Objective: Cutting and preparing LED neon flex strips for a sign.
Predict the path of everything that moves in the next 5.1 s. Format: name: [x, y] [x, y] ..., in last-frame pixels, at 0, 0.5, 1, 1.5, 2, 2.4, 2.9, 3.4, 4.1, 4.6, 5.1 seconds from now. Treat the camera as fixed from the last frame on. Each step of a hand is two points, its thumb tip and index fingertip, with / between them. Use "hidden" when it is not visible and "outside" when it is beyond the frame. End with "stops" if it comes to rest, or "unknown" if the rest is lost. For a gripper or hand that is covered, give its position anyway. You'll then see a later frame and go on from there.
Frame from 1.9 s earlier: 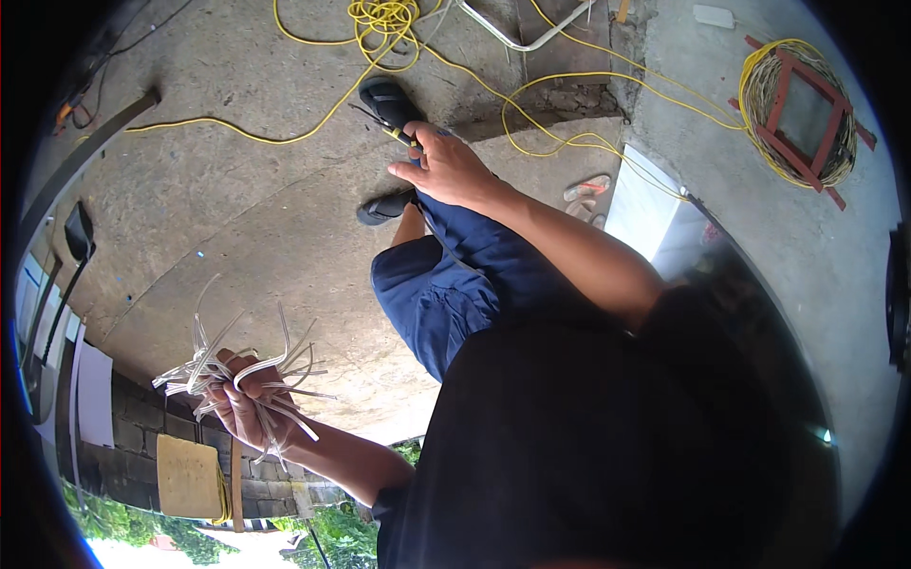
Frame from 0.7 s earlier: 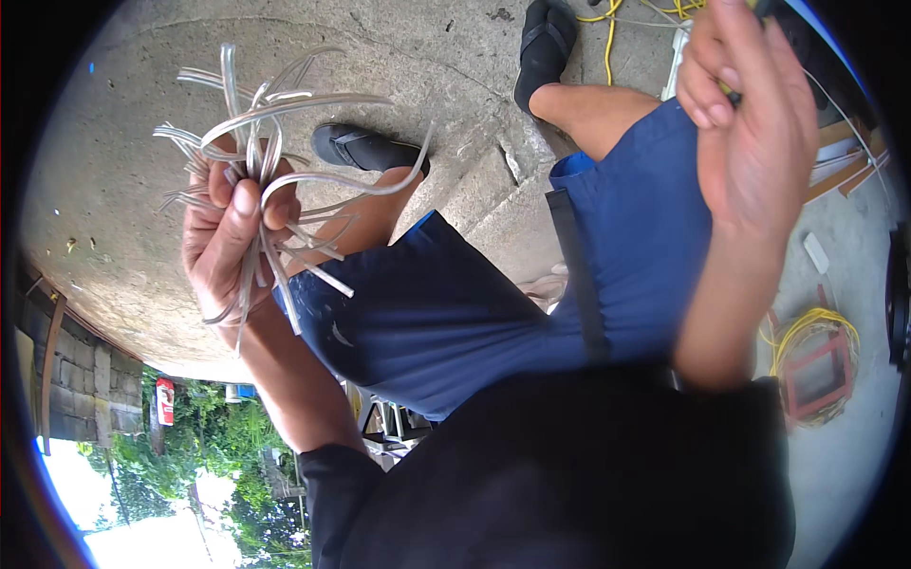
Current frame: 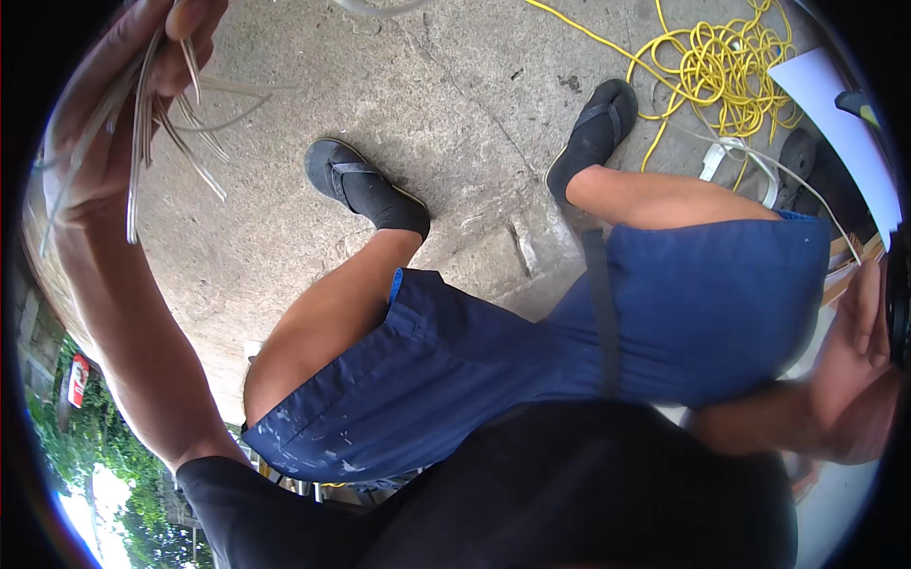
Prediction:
bundle of short clear-white wires: [159, 83] hidden [500, 249] [512, 181] [517, 151] [517, 168] [511, 178] [509, 191] stops

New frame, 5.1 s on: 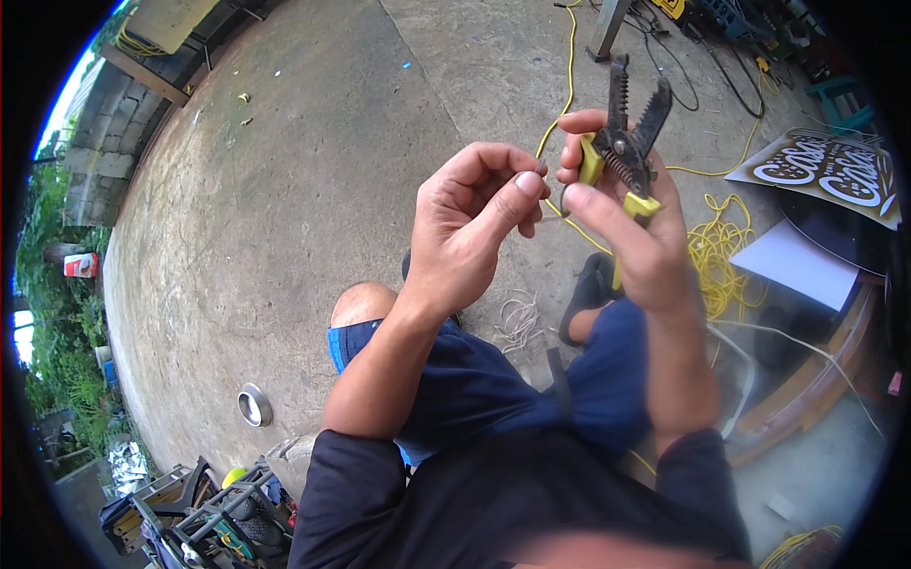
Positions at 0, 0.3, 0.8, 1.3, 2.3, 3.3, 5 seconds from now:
yellow-handled wire stripper: [623, 156] [628, 165] [618, 204] [618, 222] [614, 237] [582, 266] [540, 266]
single short clear-white wire: [547, 216] [560, 200] [566, 202] [564, 207] [562, 217] [545, 239] [447, 203]
left hand: [530, 176]/[536, 165] [546, 188]/[550, 177] [557, 212]/[557, 192] [551, 221]/[554, 203] [554, 214]/[563, 215] [540, 232]/[547, 230] [453, 168]/[454, 166]
right hand: [583, 183]/[580, 138] [591, 201]/[587, 152] [585, 194]/[580, 190] [584, 210]/[584, 197] [571, 228]/[579, 210] [569, 250]/[558, 228] [504, 97]/[506, 99]

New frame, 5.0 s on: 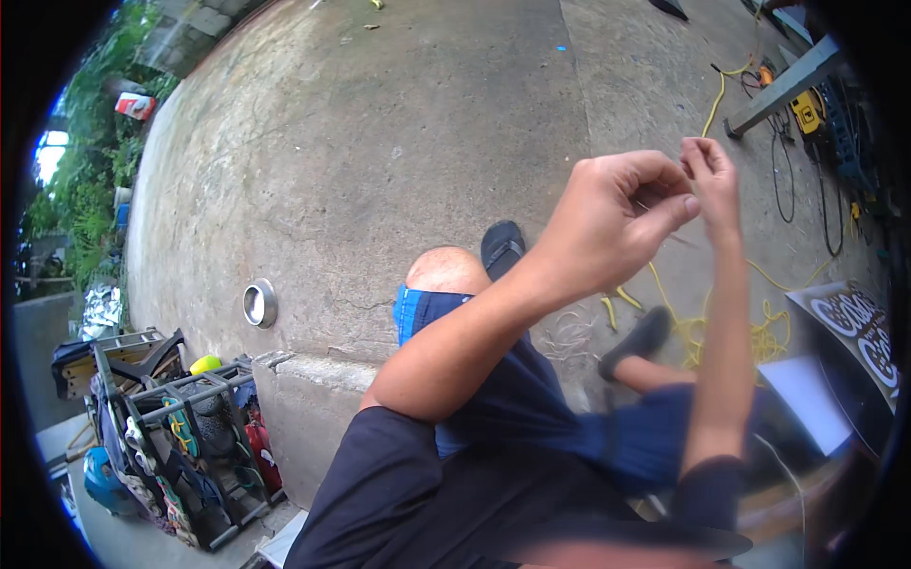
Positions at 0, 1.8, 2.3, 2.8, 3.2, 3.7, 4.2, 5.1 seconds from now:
single short clear-white wire: [669, 228] hidden hidden hidden [773, 241] [747, 262] [748, 287] [741, 315]

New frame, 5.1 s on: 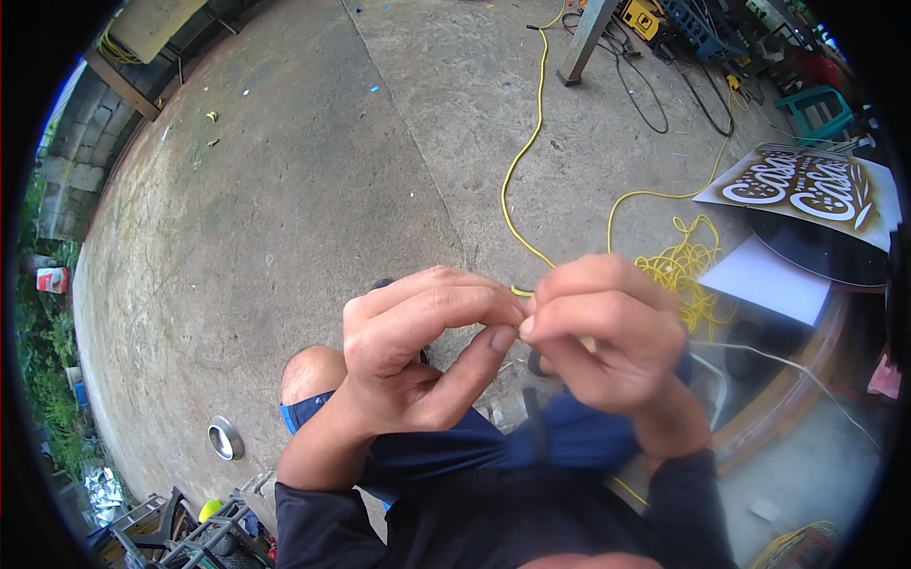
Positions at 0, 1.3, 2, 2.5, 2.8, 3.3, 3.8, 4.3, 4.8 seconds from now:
single short clear-white wire: [520, 330] [515, 357] [529, 376] [527, 373] [514, 373] [488, 326] [500, 307] [498, 311] [491, 298]
left hand: [501, 325]/[512, 310] [490, 357]/[499, 345] [507, 376]/[521, 362] [510, 372]/[522, 358] [500, 373]/[507, 360] [475, 324]/[475, 323] [485, 304]/[495, 290] [493, 310]/[501, 303] [483, 292]/[482, 303]
right hand: [530, 325]/[536, 319] [526, 363]/[529, 349] [541, 370]/[542, 366] [525, 369]/[539, 369] [527, 367]/[533, 375] [507, 348]/[512, 349] [518, 331]/[530, 314] [529, 336]/[522, 317] [520, 330]/[518, 309]

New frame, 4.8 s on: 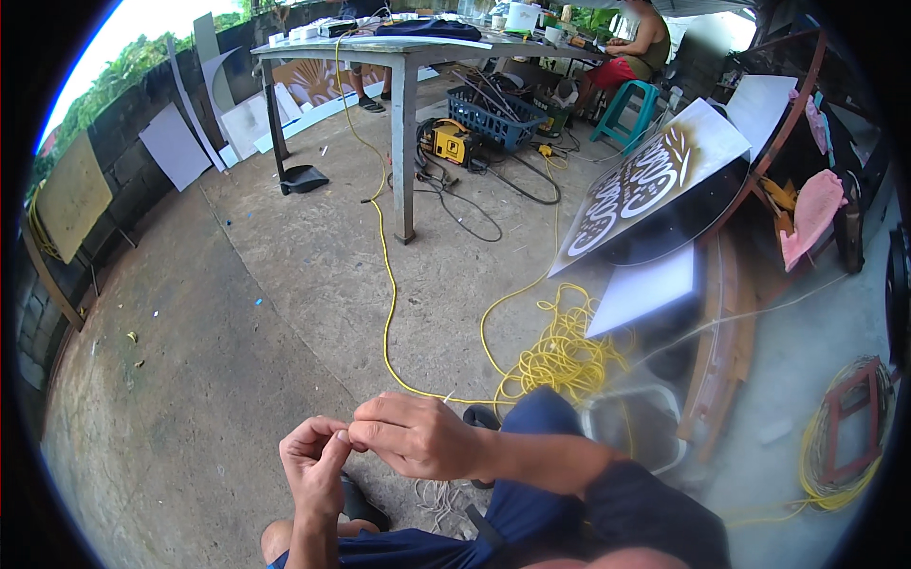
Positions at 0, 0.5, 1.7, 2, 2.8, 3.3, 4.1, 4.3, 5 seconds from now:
single short clear-white wire: [349, 431] [350, 411] [345, 412] [350, 406] [350, 425] [354, 425] [340, 412] [325, 425] [352, 406]
left hand: [348, 431]/[352, 438] [345, 414]/[346, 414] [342, 415]/[343, 418] [344, 407]/[344, 406] [347, 422]/[346, 422] [345, 410]/[342, 415] [327, 419]/[328, 417] [307, 411]/[315, 407] [347, 406]/[356, 395]
right hand: [370, 442]/[357, 429] [373, 422]/[365, 407] [359, 425]/[365, 418] [362, 413]/[366, 403] [366, 431]/[366, 420] [367, 418]/[361, 406] [357, 416]/[362, 412] [359, 415]/[365, 416] [373, 395]/[376, 401]

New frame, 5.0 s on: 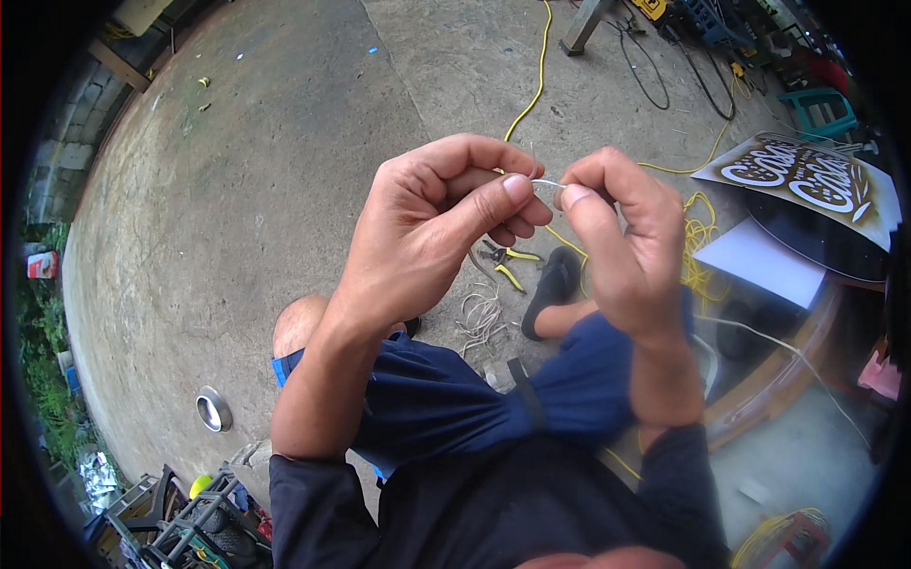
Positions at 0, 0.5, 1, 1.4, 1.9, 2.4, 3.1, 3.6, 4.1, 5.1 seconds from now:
yellow-handled wire stripper: [503, 257] [503, 257] [503, 257] [503, 257] [503, 257] [503, 257] [503, 257] [503, 257] [481, 247] [276, 169]
single short clear-white wire: [530, 185] [529, 189] [519, 198] [510, 206] [494, 218] [476, 224] [514, 190] [421, 128] [431, 152] [399, 122]
left hand: [531, 181]/[541, 171] [520, 187]/[521, 179] [507, 182]/[512, 188] [498, 183]/[510, 188] [494, 182]/[509, 189] [481, 175]/[495, 185] [512, 192]/[506, 180] [403, 134]/[409, 124] [426, 152]/[427, 144] [388, 127]/[394, 120]
right hand: [579, 185]/[572, 196] [541, 195]/[551, 185] [534, 218]/[540, 189] [530, 220]/[532, 192] [527, 219]/[532, 200] [527, 217]/[532, 203] [535, 186]/[535, 173] [499, 243]/[513, 213] [506, 281]/[520, 247] [486, 189]/[477, 185]

